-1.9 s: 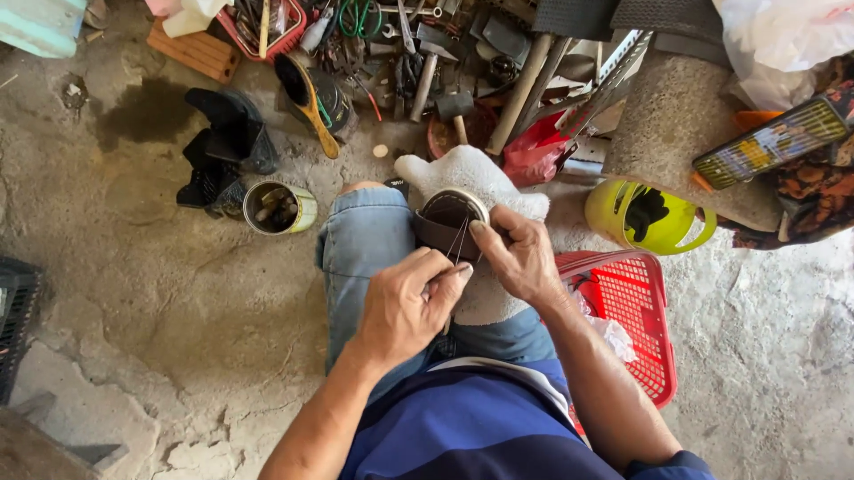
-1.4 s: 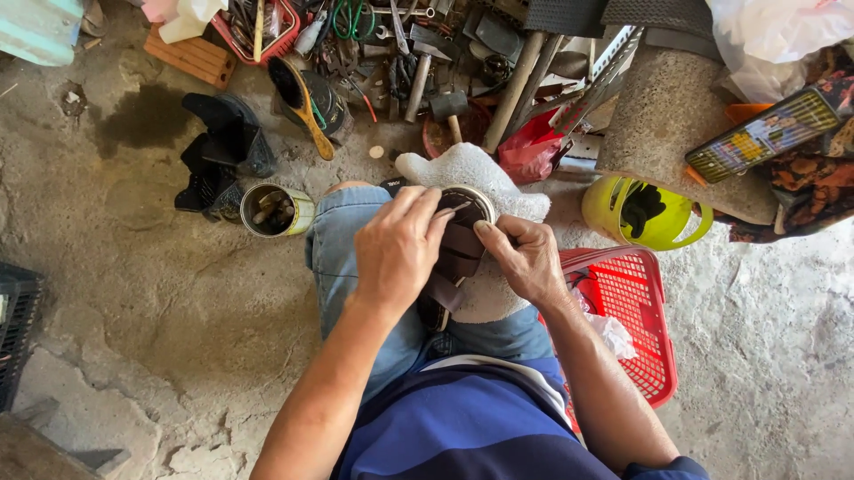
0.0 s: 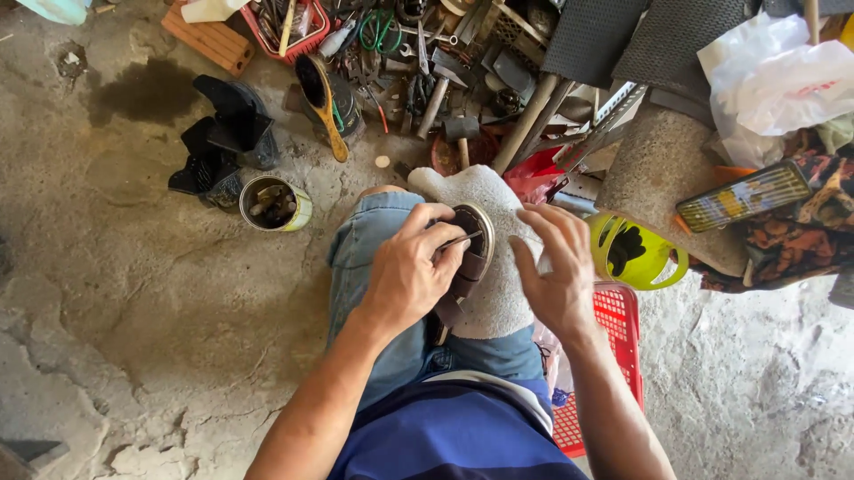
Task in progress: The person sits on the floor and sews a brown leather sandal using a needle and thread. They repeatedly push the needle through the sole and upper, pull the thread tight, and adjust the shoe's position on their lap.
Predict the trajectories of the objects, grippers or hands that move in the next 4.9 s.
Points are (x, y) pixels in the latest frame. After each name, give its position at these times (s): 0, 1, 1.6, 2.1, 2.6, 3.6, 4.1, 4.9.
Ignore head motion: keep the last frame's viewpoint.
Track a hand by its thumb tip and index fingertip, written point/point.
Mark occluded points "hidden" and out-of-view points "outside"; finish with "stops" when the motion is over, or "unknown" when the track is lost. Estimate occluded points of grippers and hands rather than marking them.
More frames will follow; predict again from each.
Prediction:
brown leather sandal: (463, 260) (470, 243) (473, 256) (472, 247) (473, 248) (477, 235) (480, 247) (459, 265)
metal sewing awl needle: (456, 241) (457, 256) (462, 235) (485, 253) (486, 252) (486, 243) (479, 251) (454, 241)
left hand: (463, 241)/(464, 237) (476, 250)/(485, 242) (453, 261)/(462, 231) (468, 283)/(481, 262) (468, 282)/(483, 261) (465, 255)/(499, 235) (469, 255)/(494, 244) (462, 247)/(458, 244)
right hand: (514, 237)/(518, 208) (496, 259)/(509, 214) (496, 256)/(505, 266) (494, 254)/(512, 270) (496, 254)/(512, 270) (484, 257)/(497, 267) (476, 269)/(494, 264) (537, 276)/(519, 283)

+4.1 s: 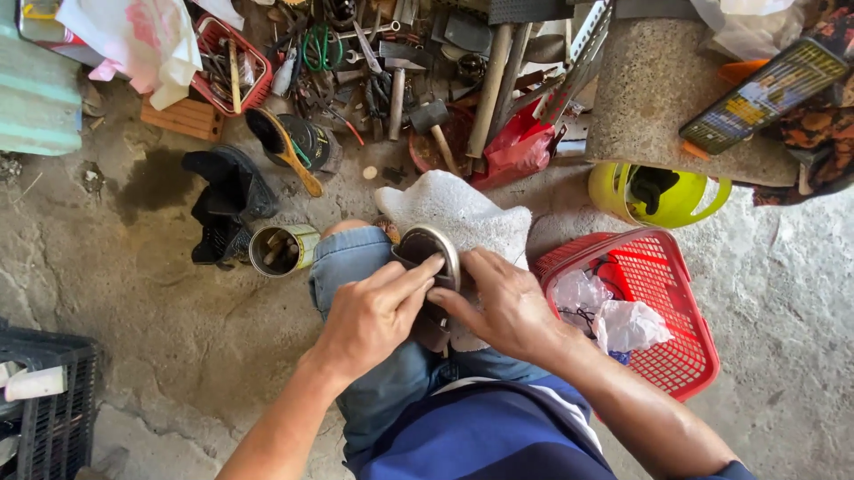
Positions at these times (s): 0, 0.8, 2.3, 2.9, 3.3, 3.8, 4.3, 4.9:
brown leather sandal: (431, 273) (403, 305) (391, 315) (391, 315) (436, 279) (438, 282) (441, 280) (441, 276)
metal sewing awl needle: (435, 275) (405, 273) (329, 321) (356, 317) (392, 290) (431, 275) (433, 276) (406, 299)
thin dark thread: hidden hidden (372, 293) (428, 283) (450, 263) (461, 260) (463, 258) (446, 262)
left hand: (426, 282)/(449, 262) (412, 279)/(411, 273) (356, 306)/(336, 333) (345, 294)/(372, 332) (368, 281)/(411, 321) (419, 278)/(433, 268) (427, 272)/(411, 291) (414, 313)/(406, 330)
right hand: (439, 292)/(461, 278) (478, 302)/(467, 309) (450, 299)/(427, 285) (437, 311)/(430, 258) (471, 265)/(502, 286) (462, 264)/(486, 288) (464, 260)/(493, 287) (466, 259)/(497, 288)

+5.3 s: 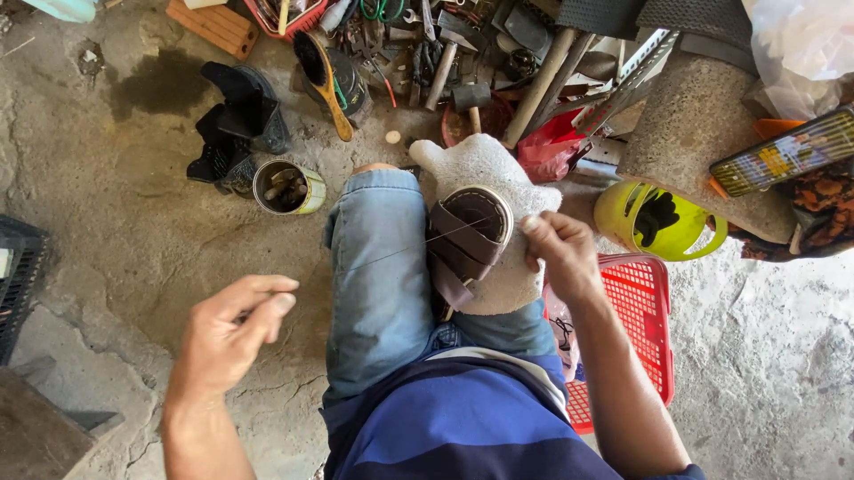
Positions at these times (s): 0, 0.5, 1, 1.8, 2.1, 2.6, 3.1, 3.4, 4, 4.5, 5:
brown leather sandal: (467, 243) (461, 243) (468, 231) (476, 230) (473, 238) (515, 295) (514, 300) (511, 302) (510, 301) (456, 289) (435, 300)
metal sewing awl needle: (254, 312) (437, 246) (459, 260) (473, 248) (448, 269) (398, 278) (497, 259) (517, 249) (524, 249) (447, 245) (419, 236)
thin dark thread: (400, 249) (514, 239) hidden hidden hidden hidden (351, 251) (351, 251) (351, 251) hidden hidden
left hand: (285, 305)/(298, 291) (442, 243)/(445, 223) (453, 243)/(461, 239) (477, 234)/(485, 231) (452, 260)/(463, 252) (400, 315)/(395, 272) (478, 288)/(497, 265) (492, 280)/(517, 254) (497, 281)/(527, 253) (422, 264)/(449, 240) (394, 263)/(419, 236)
right hand: (524, 223)/(535, 249) (542, 236)/(542, 242) (491, 235)/(499, 243) (481, 255)/(511, 257) (485, 250)/(502, 267) (528, 264)/(534, 279) (536, 261)/(531, 269) (539, 260)/(535, 269) (539, 261)/(540, 270) (449, 273)/(477, 257) (416, 272)/(451, 260)

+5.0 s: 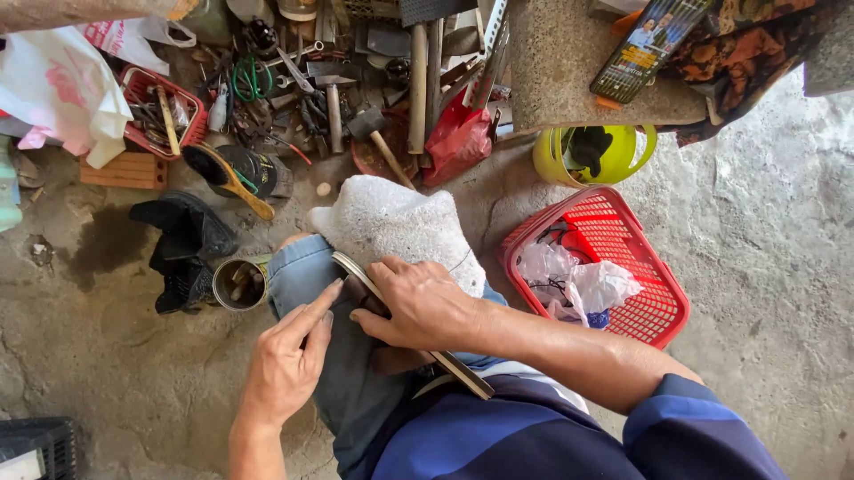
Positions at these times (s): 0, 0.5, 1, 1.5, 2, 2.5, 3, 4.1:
metal sewing awl needle: (339, 284) (339, 274) (342, 266) (341, 265) (338, 270) (341, 272) (331, 286) (299, 306)
left hand: (326, 319)/(340, 284) (324, 303)/(342, 274) (331, 294)/(341, 269) (330, 289)/(343, 265) (333, 281)/(349, 260) (328, 289)/(342, 273) (329, 297)/(336, 281) (327, 295)/(292, 333)
right hand: (355, 316)/(385, 289) (357, 297)/(377, 280) (360, 291)/(378, 273) (362, 292)/(378, 270) (364, 302)/(373, 273) (393, 245)/(380, 231) (362, 276)/(357, 274) (352, 259)/(347, 265)

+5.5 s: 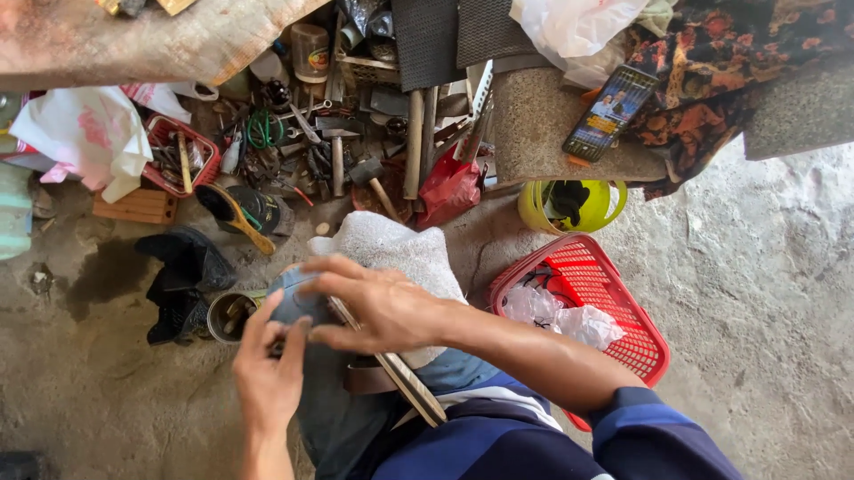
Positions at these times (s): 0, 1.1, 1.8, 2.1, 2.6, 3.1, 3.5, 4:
brown leather sandal: (382, 363) (386, 333) (388, 336) (384, 338) (400, 336) stops
metal sewing awl needle: (280, 341) (324, 301) (334, 319) (334, 341) (357, 294) (361, 286) (317, 349) (190, 473)
thin dark thread: hidden hidden hidden (311, 322) (316, 320) (321, 317) (325, 315) (289, 349)
left hand: (305, 325)/(279, 297) (330, 301)/(331, 295) (337, 312)/(338, 302) (314, 327)/(312, 320) (350, 297)/(342, 302) (353, 286)/(352, 287) (322, 355)/(329, 354) (205, 446)/(209, 435)
right hand: (317, 337)/(300, 296) (371, 304)/(344, 257) (364, 295)/(338, 266) (362, 298)/(343, 265) (386, 307)/(391, 277) (389, 302)/(390, 272) (390, 300)/(393, 274) (413, 279)/(430, 288)

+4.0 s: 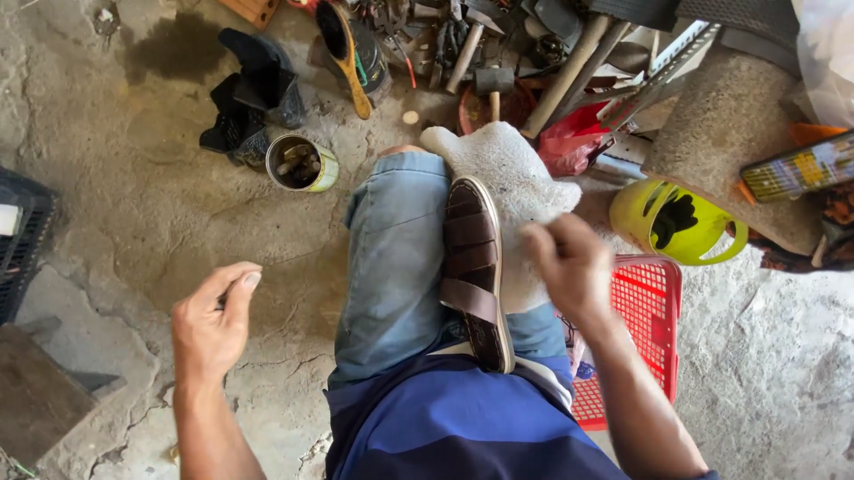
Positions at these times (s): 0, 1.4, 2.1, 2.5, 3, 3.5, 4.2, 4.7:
brown leather sandal: (475, 271) (478, 268) (474, 267) (472, 276) (513, 288) (506, 302) (506, 303) (490, 277)
metal sewing awl needle: (229, 296) (468, 231) (456, 244) (463, 294) (483, 263) (525, 275) (527, 275) (502, 261)
left hand: (251, 278)/(258, 270) (453, 229)/(469, 210) (460, 233)/(468, 219) (461, 277)/(469, 253) (459, 314)/(465, 261) (497, 320)/(519, 278) (495, 319)/(524, 278) (470, 297)/(501, 259)
right hand: (526, 226)/(534, 243) (563, 222)/(558, 247) (479, 276)/(491, 243) (501, 280)/(499, 241) (549, 286)/(541, 237) (540, 283)/(551, 297) (542, 284)/(532, 284) (507, 284)/(519, 282)

